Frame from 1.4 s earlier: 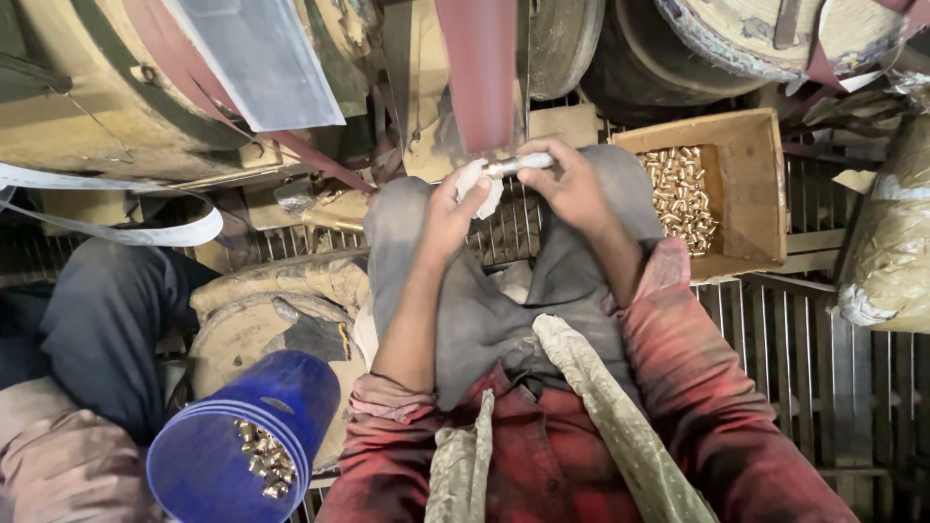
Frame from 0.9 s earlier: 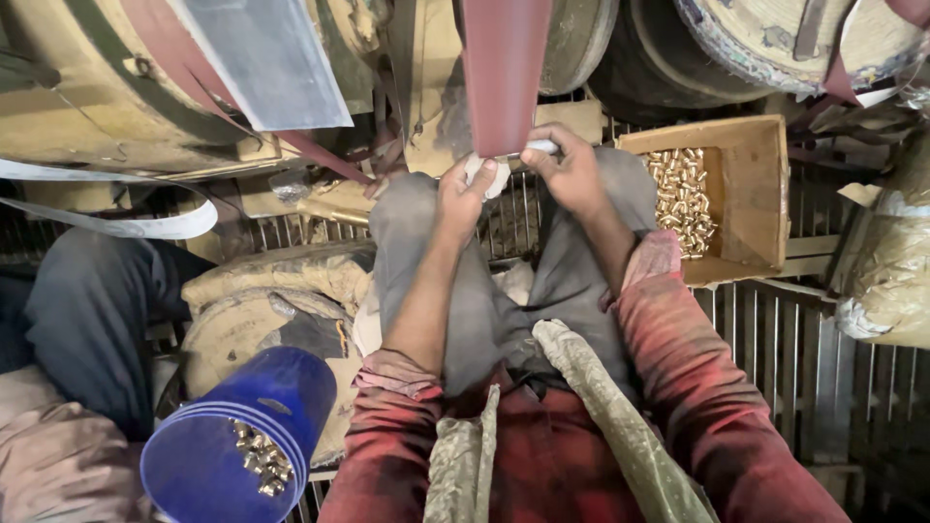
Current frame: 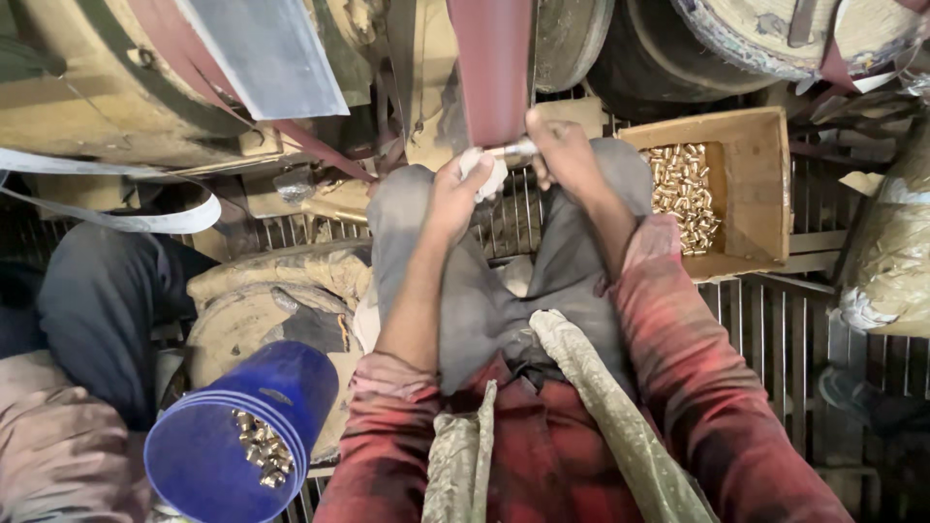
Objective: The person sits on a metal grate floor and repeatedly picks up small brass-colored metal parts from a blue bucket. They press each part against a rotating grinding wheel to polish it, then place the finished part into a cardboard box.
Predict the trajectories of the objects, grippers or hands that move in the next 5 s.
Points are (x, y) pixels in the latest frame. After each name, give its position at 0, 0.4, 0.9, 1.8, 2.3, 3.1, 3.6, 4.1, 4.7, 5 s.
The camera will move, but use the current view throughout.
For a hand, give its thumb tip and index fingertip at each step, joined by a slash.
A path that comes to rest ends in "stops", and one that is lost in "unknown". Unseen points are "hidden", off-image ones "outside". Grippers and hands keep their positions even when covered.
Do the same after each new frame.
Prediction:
white cloth pad: (482, 170) (454, 234) (208, 416) (335, 345) (430, 294) (420, 232) (475, 184) (483, 169) (479, 165) (478, 185)
silver metal holder rod: (523, 148) (640, 171) (587, 207) (471, 285) (487, 295) (545, 235) (528, 162) (534, 138) (531, 139) (527, 176)
small brass part: (494, 153) (621, 173) hidden hidden hidden hidden hidden hidden hidden hidden
small brass part: hidden hidden hidden (361, 322) (462, 291) (506, 231) (491, 172) (498, 151) (496, 148) (499, 177)
left hand: (492, 156)/(500, 156) (464, 242)/(452, 212) (222, 400)/(218, 409) (365, 339)/(340, 319) (455, 306)/(447, 280) (426, 238)/(419, 208) (480, 177)/(487, 165) (486, 150)/(495, 149) (487, 150)/(495, 150) (487, 183)/(484, 164)
right hand: (523, 113)/(516, 146) (624, 182)/(622, 192) (697, 209)/(715, 210) (471, 305)/(460, 274) (486, 299)/(475, 303) (533, 249)/(527, 223) (521, 170)/(519, 154) (513, 138)/(514, 131) (515, 142)/(516, 128) (536, 152)/(526, 165)

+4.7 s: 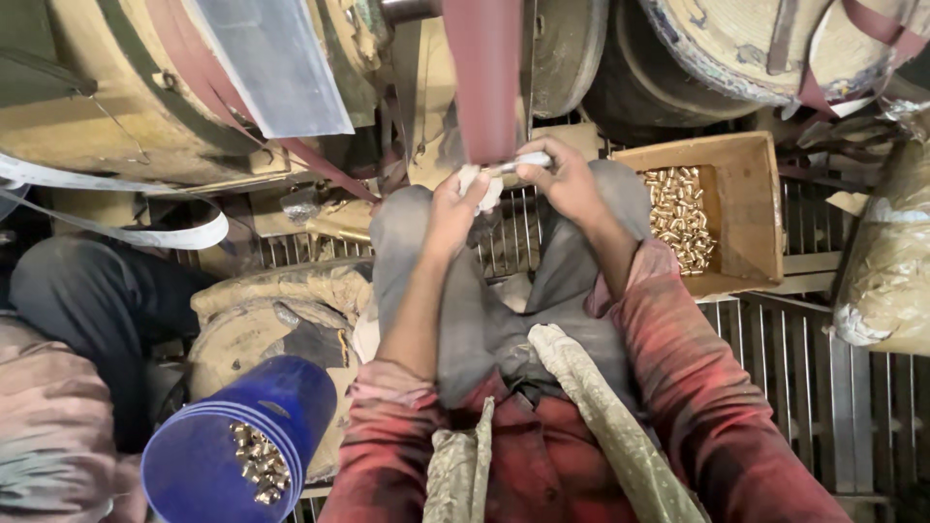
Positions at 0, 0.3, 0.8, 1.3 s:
white cloth pad: (480, 186) (478, 205) (482, 189) (486, 189)
silver metal holder rod: (529, 161) (526, 197) (532, 163) (536, 155)
small brass part: (496, 170) (498, 197) (499, 171) hidden
left hand: (487, 172)/(495, 172) (487, 203)/(484, 185) (487, 176)/(495, 174) (488, 172)/(497, 166)
right hand: (513, 164)/(514, 151) (533, 174)/(525, 187) (521, 161)/(520, 155) (513, 149)/(514, 148)

